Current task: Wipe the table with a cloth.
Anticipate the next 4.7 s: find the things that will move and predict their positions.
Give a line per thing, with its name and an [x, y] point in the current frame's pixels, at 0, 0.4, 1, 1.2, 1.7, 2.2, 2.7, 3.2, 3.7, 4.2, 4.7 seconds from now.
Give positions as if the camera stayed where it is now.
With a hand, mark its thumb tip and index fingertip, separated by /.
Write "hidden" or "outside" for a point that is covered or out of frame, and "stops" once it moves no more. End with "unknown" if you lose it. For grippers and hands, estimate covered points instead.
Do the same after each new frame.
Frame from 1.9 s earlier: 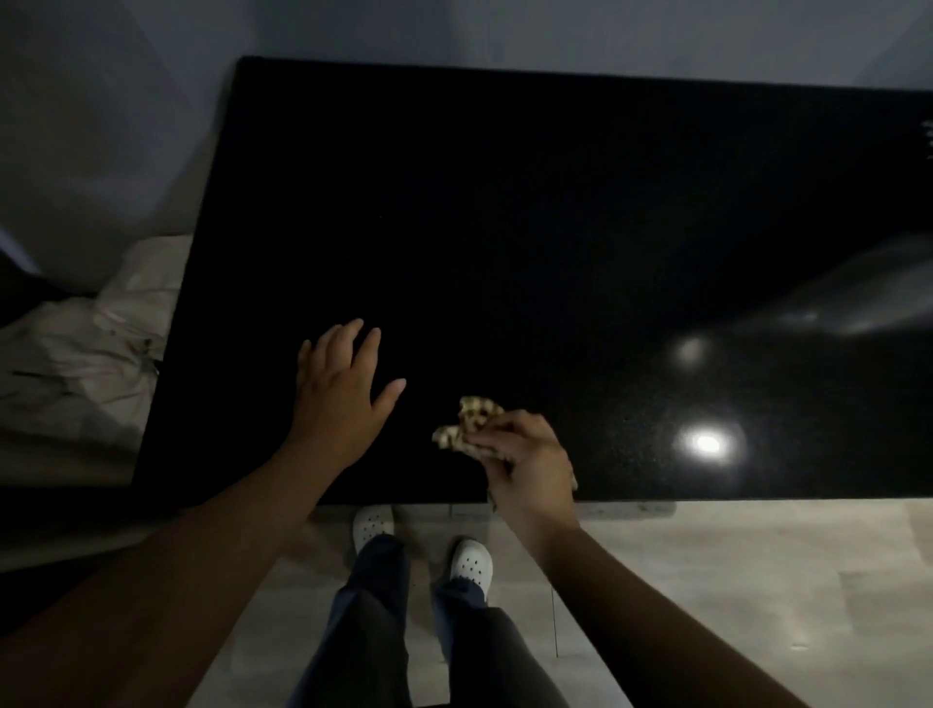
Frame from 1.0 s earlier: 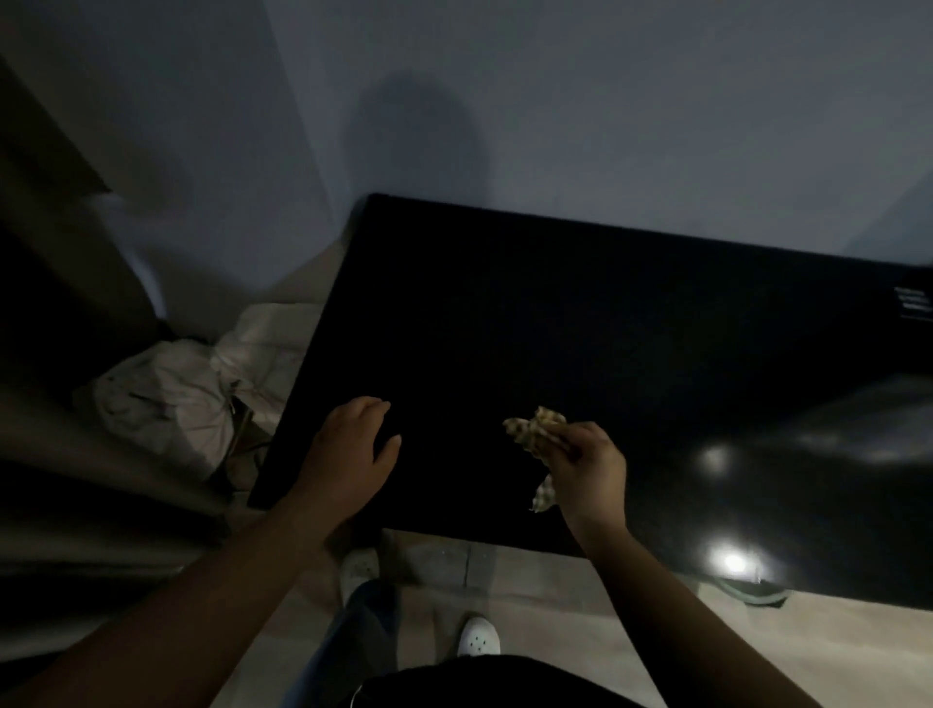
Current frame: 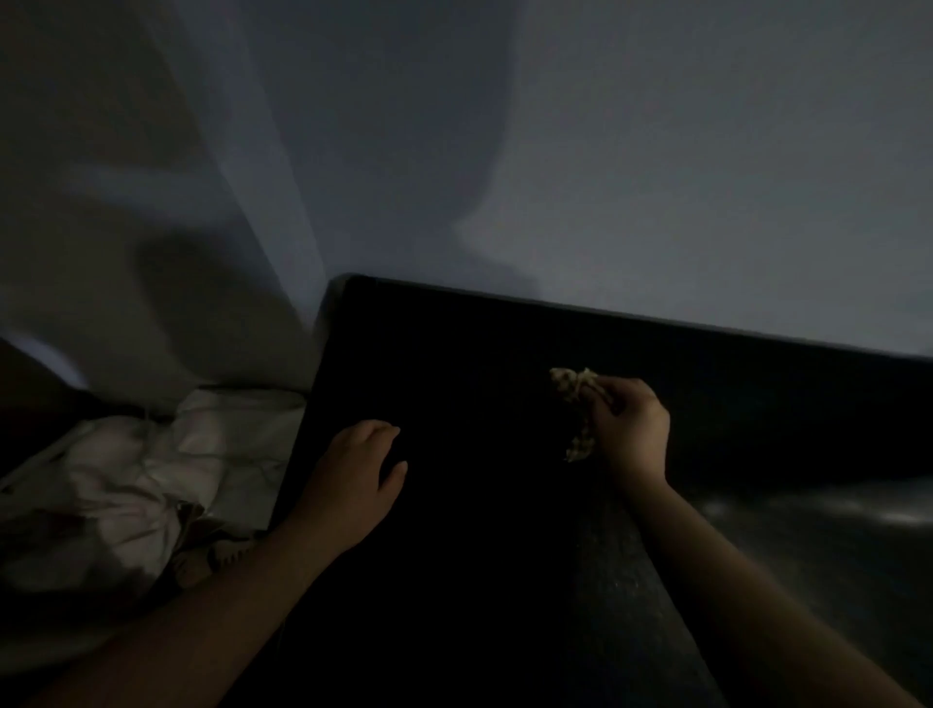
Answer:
checkered cloth: [576, 394] [567, 312] [569, 334] [571, 331] [574, 342] [557, 389] [534, 446] [535, 458] [546, 447] [573, 463] [554, 526]
left hand: [405, 461]/[398, 429] [441, 398]/[423, 376] [436, 400]/[413, 371] [441, 403]/[416, 363] [446, 411]/[415, 358] [445, 413]/[414, 359] [440, 411]/[414, 358] [447, 464]/[421, 405] [439, 494]/[414, 430] [434, 498]/[413, 431] [431, 502]/[405, 434]
right hand: [589, 393]/[592, 378] [579, 306]/[578, 300] [572, 341]/[570, 334] [569, 341]/[568, 336] [582, 350]/[580, 341] [565, 399]/[557, 386] [540, 463]/[533, 445] [538, 479]/[530, 462] [547, 465]/[542, 449] [574, 477]/[571, 465] [556, 539]/[550, 523]

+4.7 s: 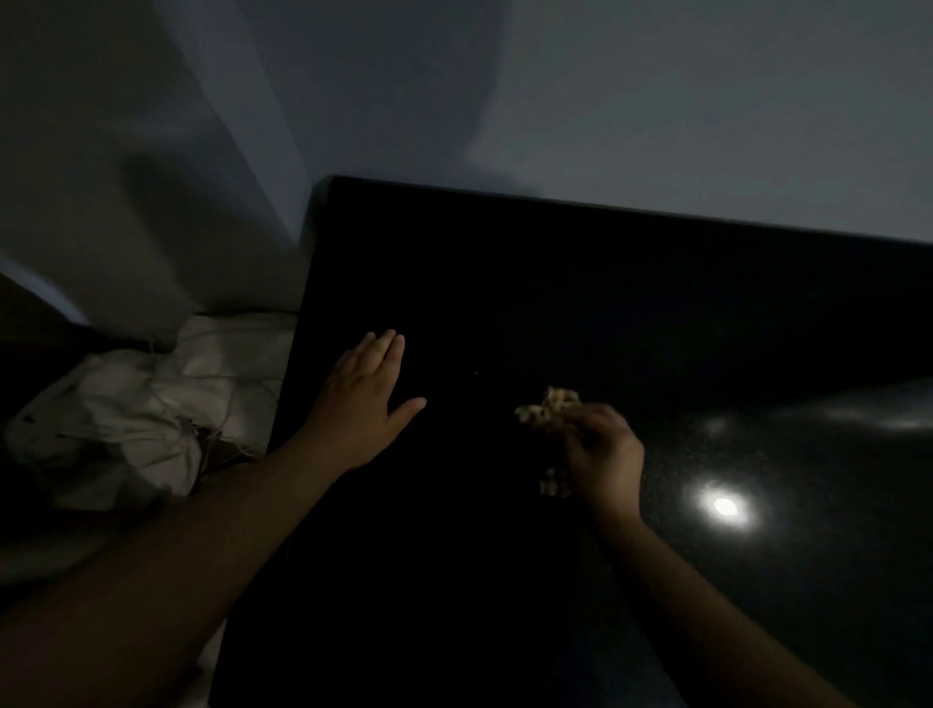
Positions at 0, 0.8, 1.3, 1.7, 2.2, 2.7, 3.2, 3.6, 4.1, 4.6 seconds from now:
checkered cloth: [553, 416] [545, 466] [562, 491] [525, 599] [508, 634] [477, 654] [512, 375] [509, 245] [490, 206] [502, 223]
left hand: [428, 395]/[400, 334] [431, 517]/[401, 440] [407, 572]/[391, 480] [383, 604]/[372, 521] [338, 670]/[338, 564] [338, 653]/[332, 564] [353, 425]/[337, 373] [357, 331]/[332, 292] stops
right hand: [555, 429]/[548, 412] [545, 495]/[540, 474] [562, 508]/[559, 493] [539, 620]/[532, 600] [510, 665]/[506, 645] [483, 667]/[479, 651] [525, 375]/[524, 360] [520, 242]/[522, 229] [485, 212]/[492, 211] [508, 223]/[507, 216]

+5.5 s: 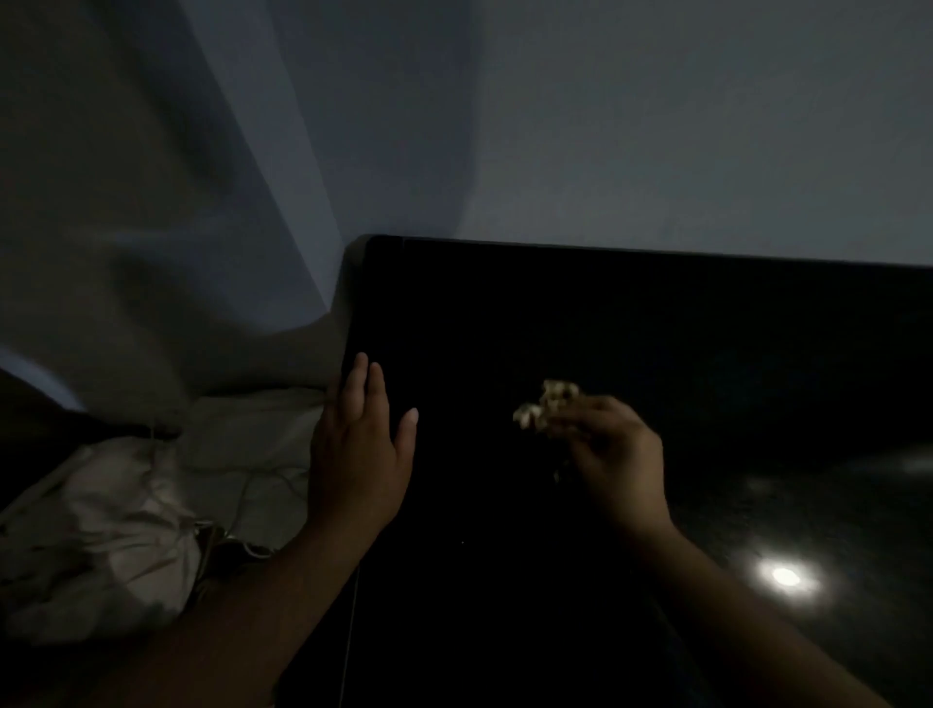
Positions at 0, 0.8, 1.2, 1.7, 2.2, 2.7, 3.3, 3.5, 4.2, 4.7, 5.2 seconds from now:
checkered cloth: [548, 409] [575, 463] [559, 527] [569, 541] [584, 537] [601, 643] outside outside outside [545, 468] [540, 282]
left hand: [414, 408]/[377, 364] [412, 409]/[374, 362] [411, 409]/[373, 362] [384, 576]/[360, 497] [371, 620]/[349, 536] [371, 607]/[344, 536] [349, 650]/[323, 581] [346, 665]/[318, 598] [330, 631]/[312, 567] [369, 432]/[340, 423] [373, 431]/[334, 403]
right hand: [563, 436]/[550, 413] [592, 478]/[580, 460] [570, 557]/[556, 534] [578, 571]/[564, 544] [591, 566]/[575, 549] [605, 649]/[594, 647] outside outside outside [569, 465]/[560, 455] [555, 269]/[550, 264]

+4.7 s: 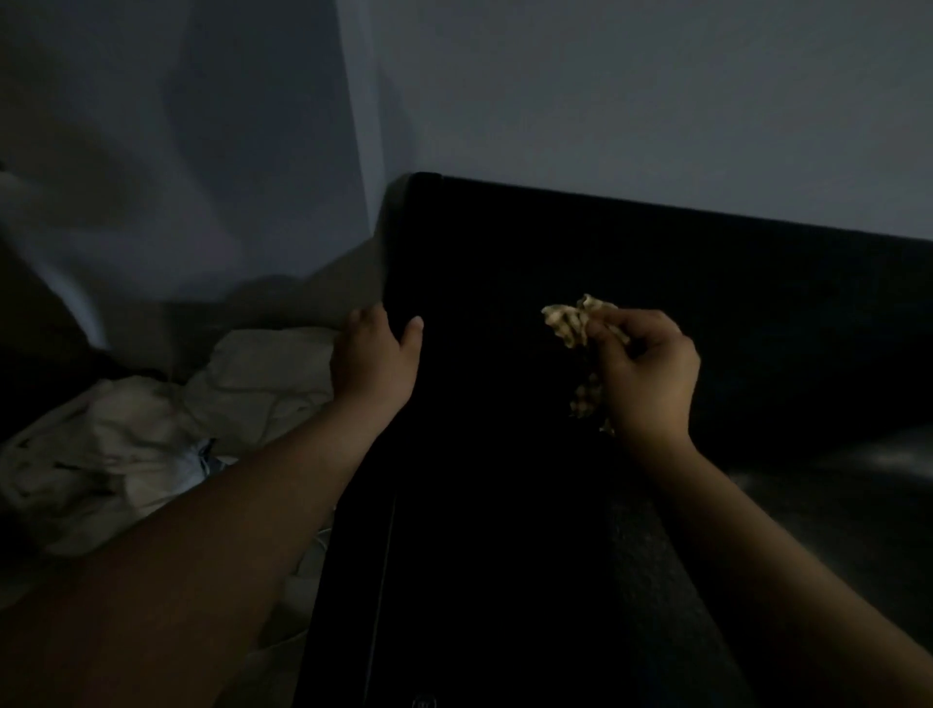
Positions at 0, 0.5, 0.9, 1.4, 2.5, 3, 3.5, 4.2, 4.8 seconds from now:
checkered cloth: [577, 328] [566, 211] [542, 197] [550, 198] [553, 268] [561, 297] [555, 368] [564, 380] [558, 473]
left hand: [415, 318]/[385, 318] [418, 320]/[380, 301] [419, 318]/[383, 298] [419, 319]/[382, 300] [418, 316]/[379, 296] [418, 317]/[379, 302] [417, 315]/[381, 296] [402, 444]/[376, 413] [404, 456]/[372, 439]
right hand: [597, 326]/[591, 313] [582, 197]/[576, 196] [546, 201]/[548, 201] [563, 195]/[557, 199] [565, 267]/[557, 256] [571, 308]/[563, 287] [563, 379]/[556, 364] [561, 389]/[557, 377] [564, 498]/[551, 467]

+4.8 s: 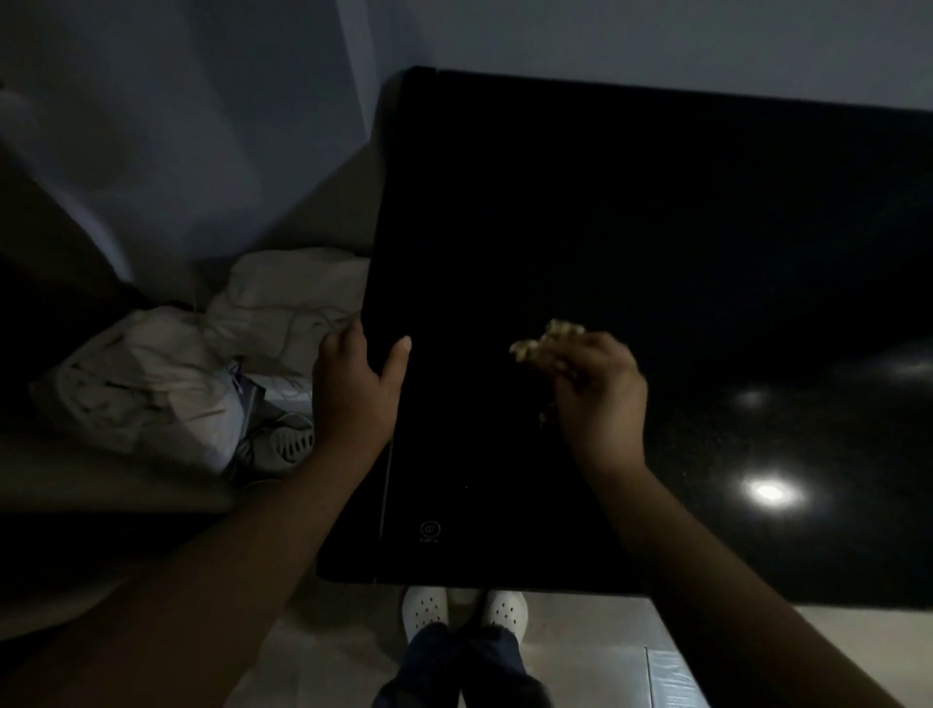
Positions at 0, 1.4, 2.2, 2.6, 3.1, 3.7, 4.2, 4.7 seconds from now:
checkered cloth: [547, 347] [550, 319] [503, 68] [477, 109] [472, 109] [470, 149] [480, 179] [483, 216]
left hand: [405, 338]/[377, 330] [396, 312]/[378, 324] [421, 187]/[386, 180] [419, 189]/[385, 184] [417, 192]/[386, 188] [418, 189]/[384, 185] [416, 189]/[386, 184] [406, 204]/[382, 189]
right hand: [552, 369]/[540, 343] [559, 318]/[556, 299] [517, 49]/[511, 49] [482, 119]/[477, 112] [479, 119]/[474, 112] [479, 164]/[468, 151] [494, 200]/[477, 175] [492, 237]/[479, 212]

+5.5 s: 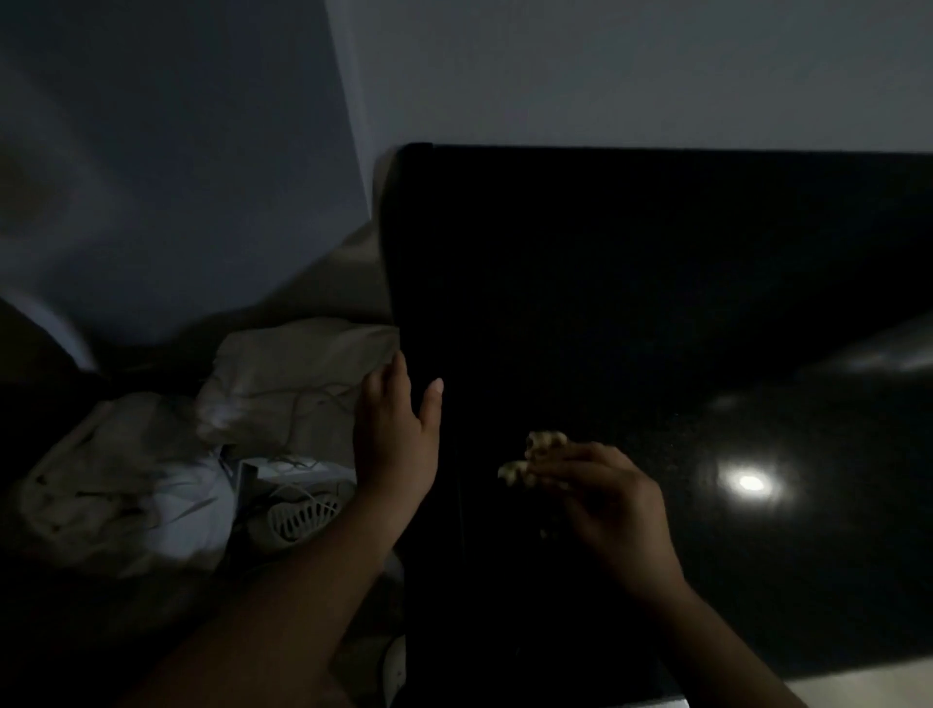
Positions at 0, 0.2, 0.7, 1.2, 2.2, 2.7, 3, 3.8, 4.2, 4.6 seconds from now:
checkered cloth: [532, 460] [555, 417] [575, 563] [568, 575] [481, 138] [450, 157] [444, 189] [481, 221] [461, 291] [460, 333]
left hand: [437, 376]/[402, 346] [434, 378]/[400, 346] [441, 515]/[414, 452] [428, 524]/[402, 466] [432, 242]/[405, 241] [433, 237]/[404, 239] [432, 241]/[404, 238] [414, 291]/[399, 292] [421, 313]/[412, 316] [395, 338]/[398, 344]
right hand: [550, 494]/[534, 462] [559, 443]/[547, 418] [584, 594]/[572, 567] [583, 596]/[578, 582] [490, 126]/[484, 124] [459, 153]/[454, 160] [453, 202]/[443, 193] [493, 227]/[483, 218] [476, 303]/[458, 291] [472, 355]/[454, 338]

